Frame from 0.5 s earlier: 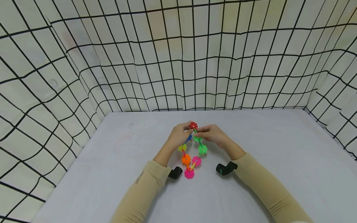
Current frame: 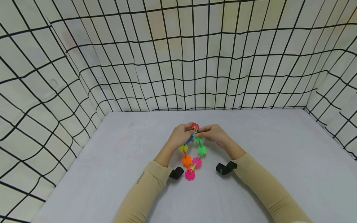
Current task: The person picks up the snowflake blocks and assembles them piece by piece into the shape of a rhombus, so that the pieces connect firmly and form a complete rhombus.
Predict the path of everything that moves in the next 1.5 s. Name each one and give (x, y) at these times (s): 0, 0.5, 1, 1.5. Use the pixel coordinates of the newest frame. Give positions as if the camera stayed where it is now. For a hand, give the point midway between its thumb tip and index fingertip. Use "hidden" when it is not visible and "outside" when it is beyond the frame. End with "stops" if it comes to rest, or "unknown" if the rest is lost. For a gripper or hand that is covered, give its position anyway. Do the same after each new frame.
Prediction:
multicolored snowflake block rhombus: (193, 151) (195, 151) (197, 150) (199, 147)
left hand: (187, 125) (185, 128) (180, 141) (183, 137)
right hand: (189, 133) (190, 132) (191, 131) (198, 133)

